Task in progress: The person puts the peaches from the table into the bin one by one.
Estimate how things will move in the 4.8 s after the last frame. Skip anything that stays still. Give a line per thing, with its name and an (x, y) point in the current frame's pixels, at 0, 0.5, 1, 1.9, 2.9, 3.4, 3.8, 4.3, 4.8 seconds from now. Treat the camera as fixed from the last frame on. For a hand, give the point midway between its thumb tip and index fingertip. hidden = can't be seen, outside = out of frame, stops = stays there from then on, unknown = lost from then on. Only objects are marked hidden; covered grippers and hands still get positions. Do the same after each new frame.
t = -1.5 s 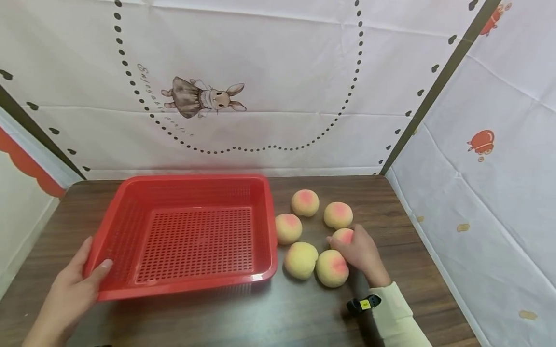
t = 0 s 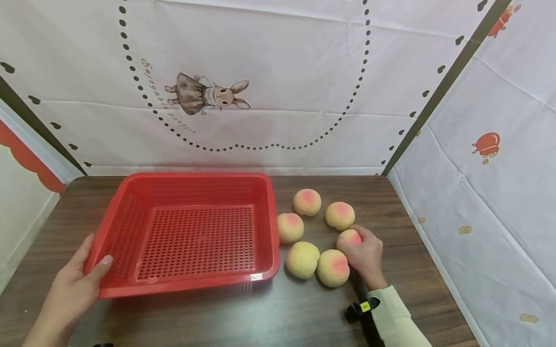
yellow-pink peach: (350, 244) (354, 242) (359, 239) (357, 232) (333, 218) (319, 214) (306, 209) (286, 204) (262, 200)
right hand: (333, 232) (336, 233) (340, 229) (338, 221) (313, 211) (298, 208) (286, 202) (265, 200) (243, 198)

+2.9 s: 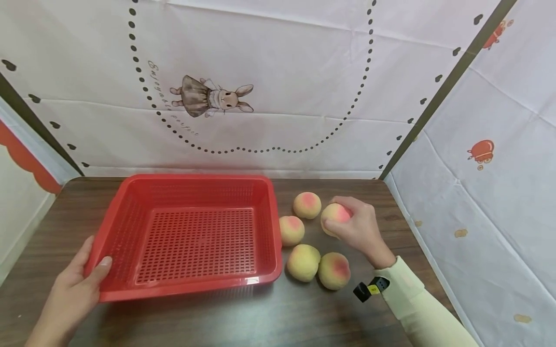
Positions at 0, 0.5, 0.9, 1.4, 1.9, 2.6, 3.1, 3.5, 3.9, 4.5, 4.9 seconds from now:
yellow-pink peach: (336, 221) (323, 217) (311, 211) (291, 207) (267, 202) (229, 200) (202, 205) (183, 208) (176, 210) (166, 213) (161, 217)
right hand: (315, 214) (301, 211) (289, 205) (269, 202) (247, 200) (212, 203) (183, 209) (164, 212) (157, 215) (144, 214) (137, 215)

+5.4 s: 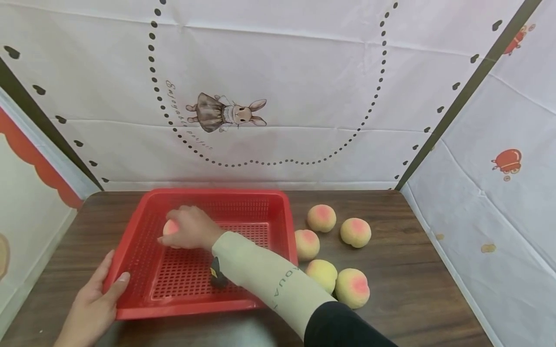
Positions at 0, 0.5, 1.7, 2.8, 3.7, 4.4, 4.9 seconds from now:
right hand: (153, 231) (154, 231) (151, 232) (149, 228) (157, 222) (195, 214) (242, 201)

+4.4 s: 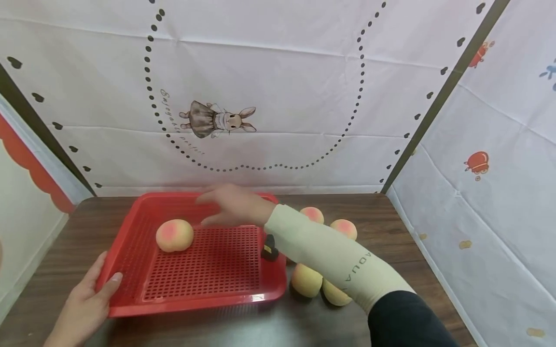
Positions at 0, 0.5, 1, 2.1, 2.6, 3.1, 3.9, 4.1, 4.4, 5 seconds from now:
yellow-pink peach: (343, 231) (343, 231) (343, 231) (343, 231) (343, 234) (345, 232) (351, 221) (350, 219) (347, 218) (338, 213)
right hand: (187, 214) (233, 202) (284, 198) (324, 224) (320, 235) (326, 234) (332, 225) (332, 224) (328, 222) (322, 218)

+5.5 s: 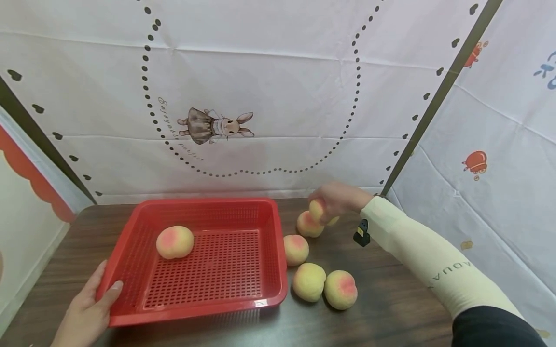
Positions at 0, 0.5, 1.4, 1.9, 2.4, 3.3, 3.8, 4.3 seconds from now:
yellow-pink peach: (324, 211) (313, 210) (288, 209) (268, 213) (255, 218) (228, 224) (219, 227) (215, 229)
right hand: (307, 216) (298, 214) (271, 217) (253, 220) (238, 225) (211, 228) (202, 231) (198, 233)

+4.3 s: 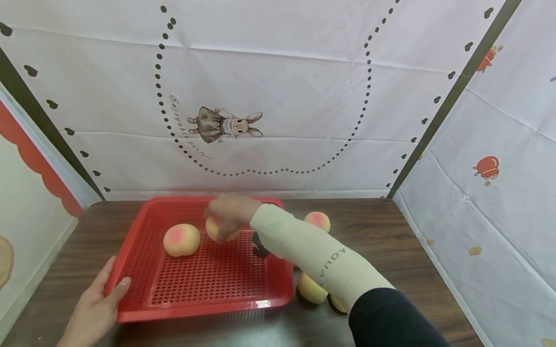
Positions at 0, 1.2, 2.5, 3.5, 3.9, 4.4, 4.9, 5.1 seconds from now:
right hand: (206, 231) (207, 244) (203, 240) (228, 213) (263, 206) (291, 206) (307, 206) (307, 209)

